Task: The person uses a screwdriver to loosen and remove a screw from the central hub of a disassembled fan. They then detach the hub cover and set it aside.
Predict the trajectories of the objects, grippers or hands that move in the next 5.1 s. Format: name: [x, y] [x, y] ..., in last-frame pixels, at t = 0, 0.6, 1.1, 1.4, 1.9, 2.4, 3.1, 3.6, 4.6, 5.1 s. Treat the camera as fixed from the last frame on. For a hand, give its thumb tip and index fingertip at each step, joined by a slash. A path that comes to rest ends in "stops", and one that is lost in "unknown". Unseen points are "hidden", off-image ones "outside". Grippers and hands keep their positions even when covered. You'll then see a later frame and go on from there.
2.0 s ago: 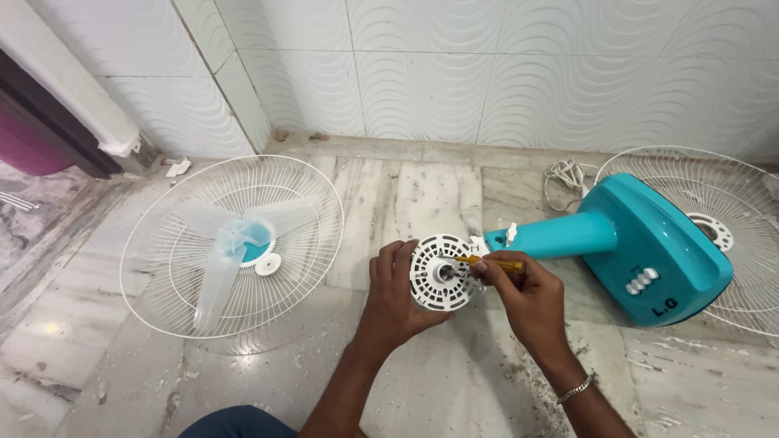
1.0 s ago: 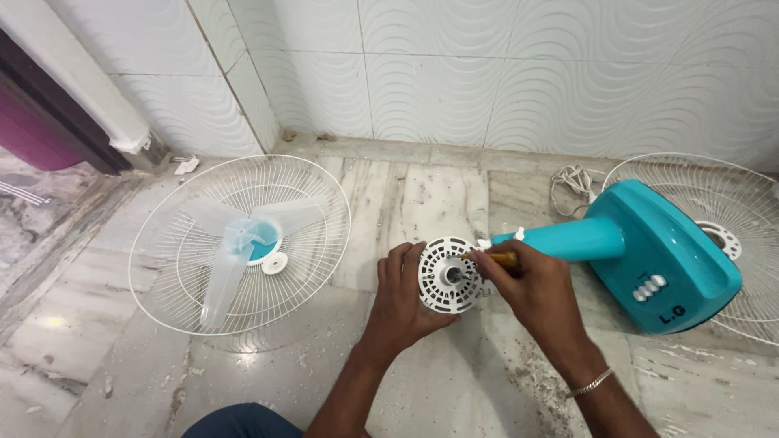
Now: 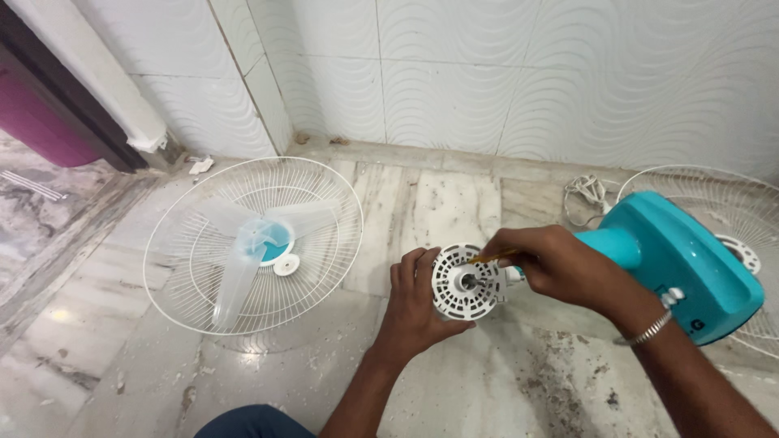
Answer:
yellow-handled screwdriver: [489, 257] [524, 267] [517, 270] [515, 271] [507, 276] [483, 268] [511, 265] [514, 269] [497, 279] [490, 270]
right hand: [516, 263]/[482, 252] [527, 269]/[521, 262] [518, 271]/[512, 264] [517, 272]/[511, 266] [498, 283]/[504, 268] [490, 278]/[484, 265] [517, 283]/[515, 258] [516, 269]/[517, 263] [508, 291]/[502, 271] [523, 289]/[501, 270]

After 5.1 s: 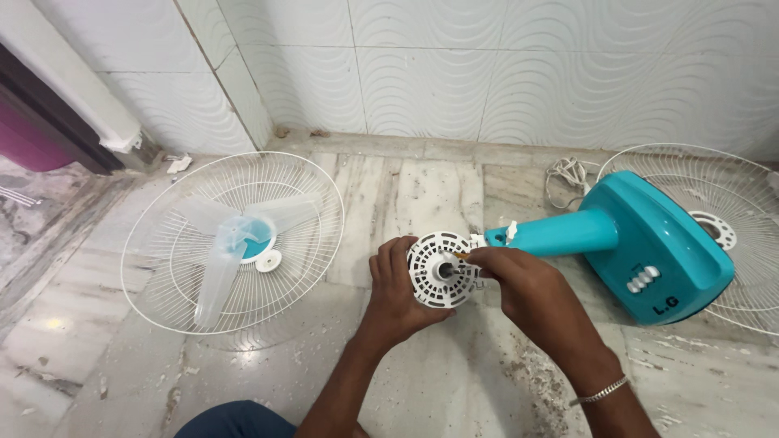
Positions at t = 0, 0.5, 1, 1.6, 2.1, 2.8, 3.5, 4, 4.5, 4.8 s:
yellow-handled screwdriver: [463, 255] [493, 249] [483, 256] [485, 256] [472, 264] [479, 247] [479, 259] [482, 259] [462, 259] [458, 256]
right hand: [496, 273]/[473, 255] [490, 258]/[496, 240] [479, 260]/[482, 251] [481, 261]/[485, 252] [468, 276]/[478, 258] [507, 262]/[494, 245] [479, 267]/[481, 253] [482, 265]/[485, 254] [485, 277]/[472, 258] [496, 286]/[466, 261]

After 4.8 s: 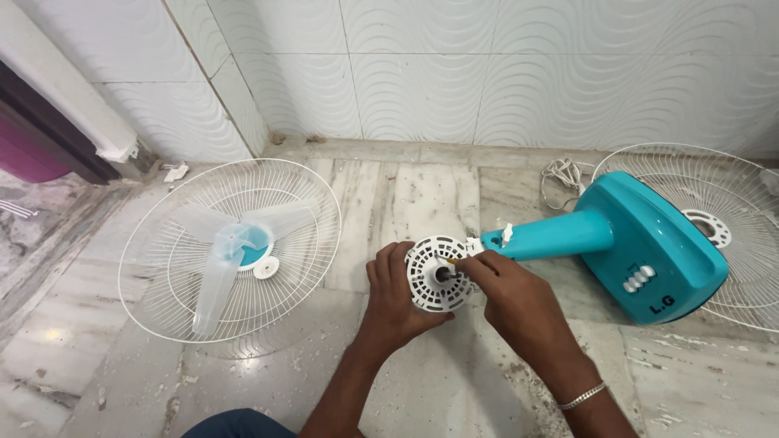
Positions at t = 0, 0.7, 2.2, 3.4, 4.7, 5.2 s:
yellow-handled screwdriver: [453, 260] [486, 262] [462, 265] [475, 262] stops
right hand: [492, 289]/[462, 265] [479, 262]/[489, 262] [459, 276]/[467, 260] [466, 267]/[476, 255] stops

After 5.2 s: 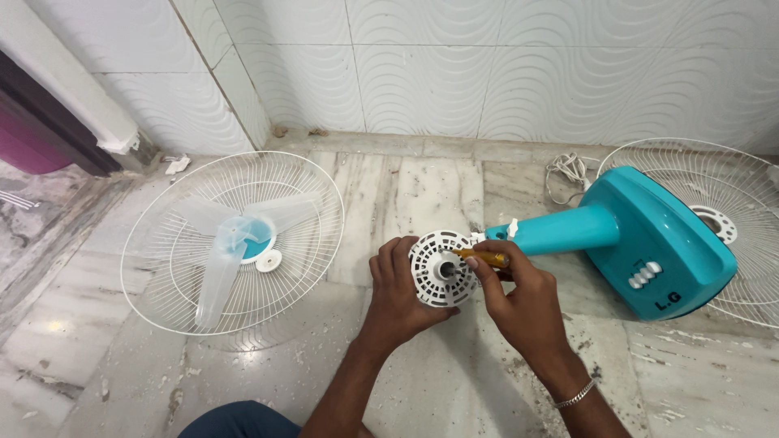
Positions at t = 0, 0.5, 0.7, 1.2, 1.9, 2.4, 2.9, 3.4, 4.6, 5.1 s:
yellow-handled screwdriver: [477, 255] [475, 258] [478, 258] [478, 256] [471, 248] [482, 257] [474, 257] [467, 250] [562, 289] [575, 339]
right hand: [474, 263]/[478, 248] [475, 264]/[477, 251] [477, 263]/[478, 249] [478, 264]/[481, 251] [498, 273]/[472, 245] [472, 261]/[480, 251] [473, 268]/[481, 252] [494, 269]/[475, 249] [567, 300]/[581, 299] [581, 331]/[582, 325]

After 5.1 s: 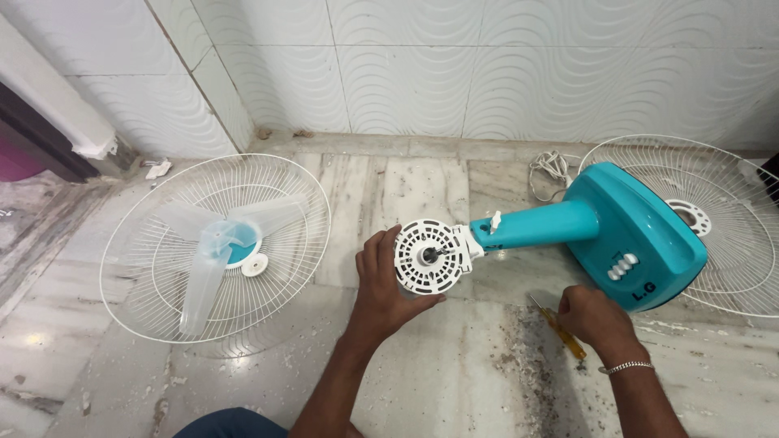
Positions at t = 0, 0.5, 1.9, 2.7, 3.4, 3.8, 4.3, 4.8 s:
small metal screw: hidden hidden hidden hidden hidden [422, 227] [456, 218] [563, 263]
right hand: [564, 321]/[564, 315] [541, 276]/[554, 282] [426, 238]/[431, 233] [427, 247]/[427, 238] [426, 247]/[426, 237] [433, 238]/[437, 232] [460, 223]/[467, 220] [570, 272]/[576, 264]

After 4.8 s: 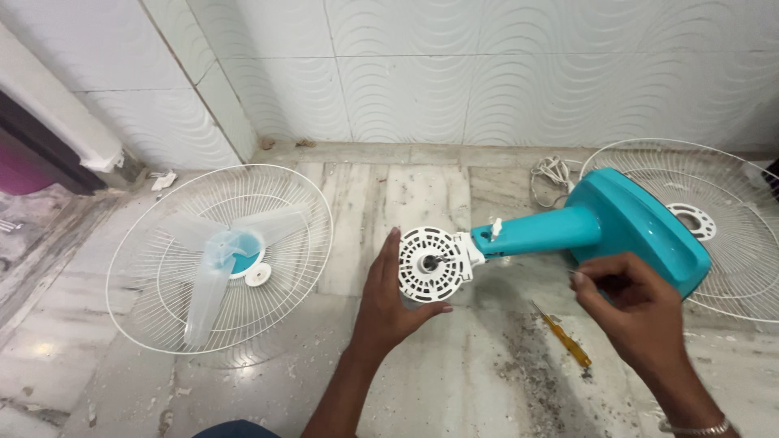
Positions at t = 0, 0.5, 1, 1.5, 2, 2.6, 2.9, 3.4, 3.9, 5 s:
small metal screw: [571, 274] outside outside outside outside outside outside outside stops
left hand: [451, 314]/[393, 230] [459, 314]/[409, 233] [462, 310]/[410, 232] [456, 309]/[404, 233] [456, 306]/[406, 233] [457, 307]/[406, 232] [456, 306]/[407, 231] [458, 305]/[406, 231] [453, 302]/[402, 229] [456, 308]/[398, 230]
right hand: [578, 283]/[584, 275] outside outside outside outside outside outside outside [748, 307]/[753, 309] [565, 357]/[565, 341]

